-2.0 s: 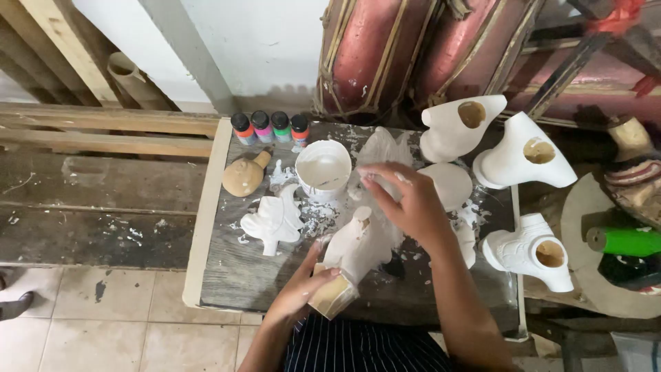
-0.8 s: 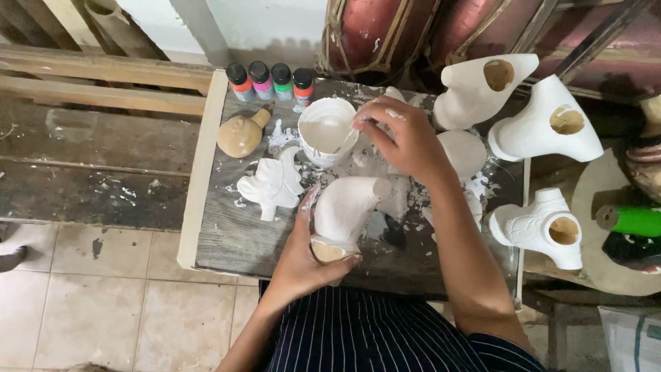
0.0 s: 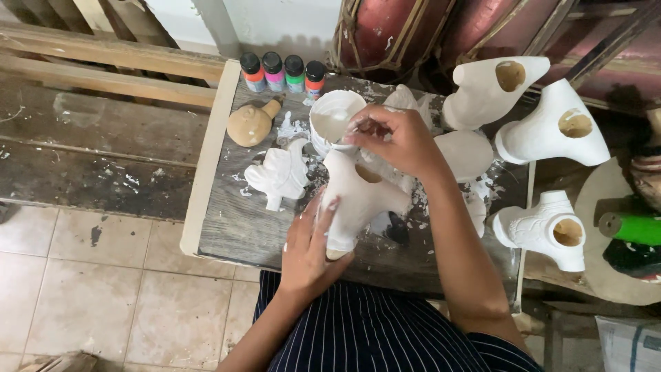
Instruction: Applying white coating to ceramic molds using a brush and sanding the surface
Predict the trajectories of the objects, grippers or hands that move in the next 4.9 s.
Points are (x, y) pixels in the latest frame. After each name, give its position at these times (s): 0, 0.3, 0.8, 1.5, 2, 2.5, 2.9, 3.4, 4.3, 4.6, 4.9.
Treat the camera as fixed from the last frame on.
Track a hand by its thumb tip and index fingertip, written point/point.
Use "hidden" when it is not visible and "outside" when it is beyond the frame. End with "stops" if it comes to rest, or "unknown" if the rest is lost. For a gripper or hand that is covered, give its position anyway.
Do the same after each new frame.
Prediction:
white-coated torso mold with bare tan base: (354, 200) (348, 199) (346, 204) (365, 220) (362, 217) (361, 218) (351, 224) (347, 222) (357, 217) (360, 215) (365, 214)
thin paintbrush with blue handle: (352, 131) (352, 125) (352, 128) (370, 137) (369, 138) (370, 135) (383, 133) (425, 129) (441, 201) (446, 203) (451, 201)
left hand: (353, 247)/(335, 201) (348, 241)/(356, 211) (355, 252)/(310, 190) (331, 238)/(347, 203) (327, 238)/(343, 205) (332, 238)/(344, 197) (331, 249)/(331, 196) (334, 245)/(326, 197) (349, 237)/(342, 195) (354, 234)/(343, 190) (358, 233)/(346, 190)
right hand: (351, 138)/(351, 128) (358, 124)/(361, 114) (355, 132)/(354, 119) (392, 129)/(394, 131) (365, 143)/(367, 135) (386, 132)/(381, 130) (402, 131)/(396, 132) (476, 135)/(469, 131) (492, 212)/(477, 209) (490, 214)/(477, 211) (498, 219)/(484, 215)

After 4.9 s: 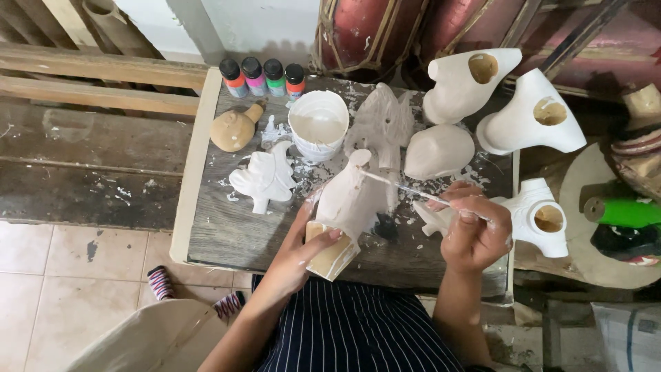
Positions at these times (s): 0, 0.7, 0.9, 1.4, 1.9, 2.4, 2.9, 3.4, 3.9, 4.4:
white-coated torso mold with bare tan base: (344, 212) (350, 211) (349, 212) (348, 211) (344, 209) (333, 215) (330, 217) (334, 211) (338, 214) (345, 209)
thin paintbrush with blue handle: (423, 194) (433, 185) (438, 190) (433, 187) (429, 186) (338, 114) (321, 118) (425, 168) (422, 175) (435, 176)
left hand: (337, 231)/(325, 189) (341, 231)/(329, 191) (341, 232)/(328, 192) (340, 230)/(330, 189) (335, 227)/(325, 186) (328, 232)/(314, 197) (328, 243)/(314, 189) (331, 234)/(308, 185) (335, 239)/(315, 185) (340, 233)/(317, 183)
right hand: (469, 208)/(457, 205) (477, 202)/(465, 199) (488, 207)/(473, 201) (481, 203)/(467, 199) (473, 200)/(461, 197) (355, 105)/(346, 107) (326, 110)/(321, 110) (476, 168)/(464, 170) (474, 178)/(457, 178) (483, 183)/(469, 180)

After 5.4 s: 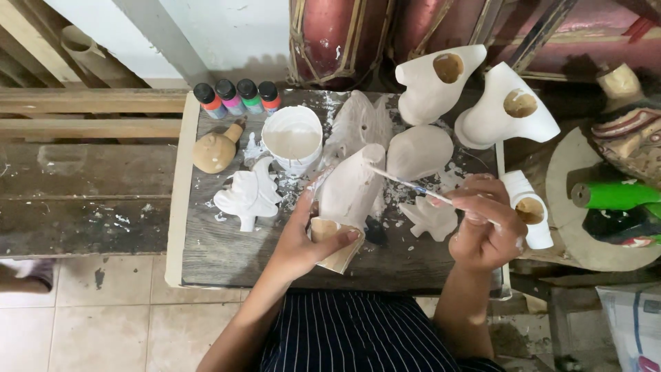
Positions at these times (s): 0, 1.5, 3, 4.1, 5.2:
white-coated torso mold with bare tan base: (347, 202) (342, 192) (333, 204) (325, 205) (330, 212)
thin paintbrush with blue handle: (429, 193) (422, 202) (305, 123) (419, 197) (418, 209)
left hand: (357, 232)/(322, 170) (367, 220)/(319, 153) (354, 240)/(307, 176) (341, 238)/(307, 179) (354, 243)/(305, 180)
right hand: (475, 209)/(456, 205) (465, 218)/(445, 213) (315, 113)/(306, 113) (466, 197)/(455, 191) (467, 229)/(447, 223)

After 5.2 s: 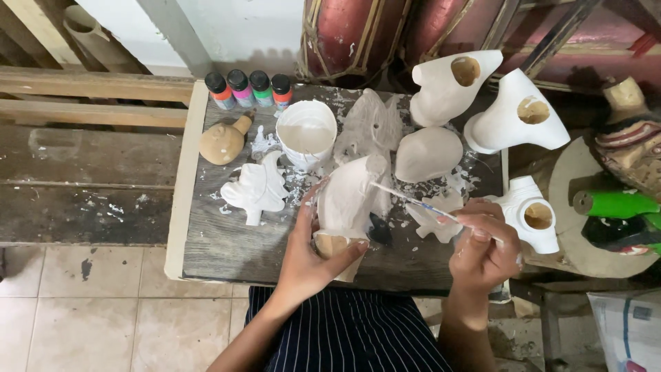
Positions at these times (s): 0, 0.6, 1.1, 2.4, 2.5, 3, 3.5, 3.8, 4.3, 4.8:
thin paintbrush with blue handle: (434, 210) (431, 218) (425, 238) (439, 218) (438, 218) (438, 209) (434, 214) (440, 215) (447, 220) (449, 218)
right hand: (483, 231)/(462, 225) (476, 232)/(455, 229) (475, 240)/(451, 242) (498, 233)/(473, 230) (495, 231)/(471, 228) (493, 240)/(468, 229) (482, 249)/(458, 233) (498, 255)/(472, 239) (503, 249)/(492, 239) (508, 247)/(492, 236)

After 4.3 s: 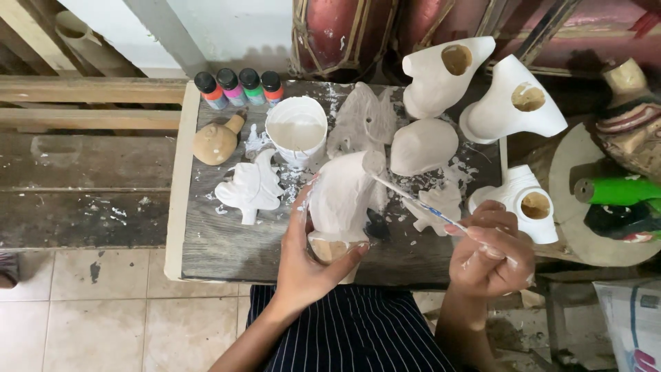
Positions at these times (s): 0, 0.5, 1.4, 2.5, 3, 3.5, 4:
white-coated torso mold with bare tan base: (340, 207) (339, 207) (340, 205) (341, 203) (338, 202) (331, 206) (324, 208)
thin paintbrush with blue handle: (436, 213) (438, 210) (452, 196) (462, 200) (434, 218) (409, 228) (411, 224)
left hand: (362, 247)/(316, 181) (360, 246)/(314, 181) (364, 252)/(318, 192) (363, 249)/(315, 192) (362, 246)/(314, 192) (354, 247)/(302, 183) (346, 250)/(302, 180)
right hand: (492, 241)/(481, 231) (497, 238)/(481, 228) (512, 220)/(498, 211) (525, 218)/(512, 212) (499, 245)/(484, 236) (466, 247)/(450, 239) (465, 235)/(450, 233)

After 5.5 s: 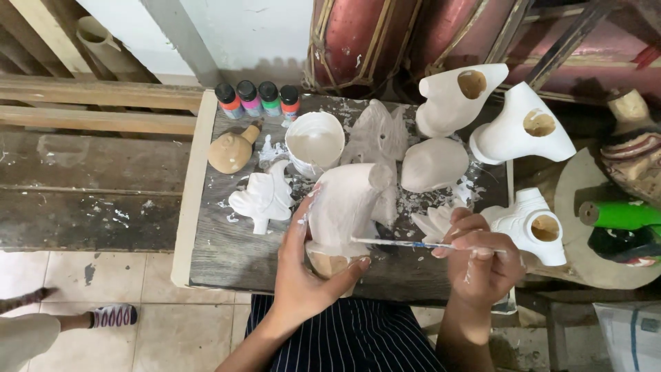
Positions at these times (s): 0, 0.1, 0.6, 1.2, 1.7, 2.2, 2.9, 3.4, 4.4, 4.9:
white-coated torso mold with bare tan base: (342, 217) (343, 216) (347, 214) (348, 217) (349, 216) (349, 216) (350, 226) (354, 232) (346, 217) (313, 141)
thin paintbrush with blue handle: (423, 245) (430, 229) (430, 238) (462, 225) (462, 234) (458, 244) (457, 242) (468, 243) (519, 218) (463, 212)
left hand: (364, 262)/(318, 194) (364, 262)/(317, 193) (371, 264)/(301, 198) (372, 265)/(310, 200) (369, 271)/(311, 202) (370, 269)/(312, 204) (372, 273)/(314, 194) (373, 280)/(320, 195) (364, 274)/(300, 198) (359, 205)/(248, 130)
right hand: (478, 247)/(462, 245) (485, 241)/(470, 237) (485, 243)/(466, 240) (520, 247)/(510, 241) (517, 248)/(513, 249) (524, 278)/(510, 265) (526, 275)/(509, 265) (550, 270)/(531, 262) (586, 254)/(572, 243) (512, 217)/(502, 216)

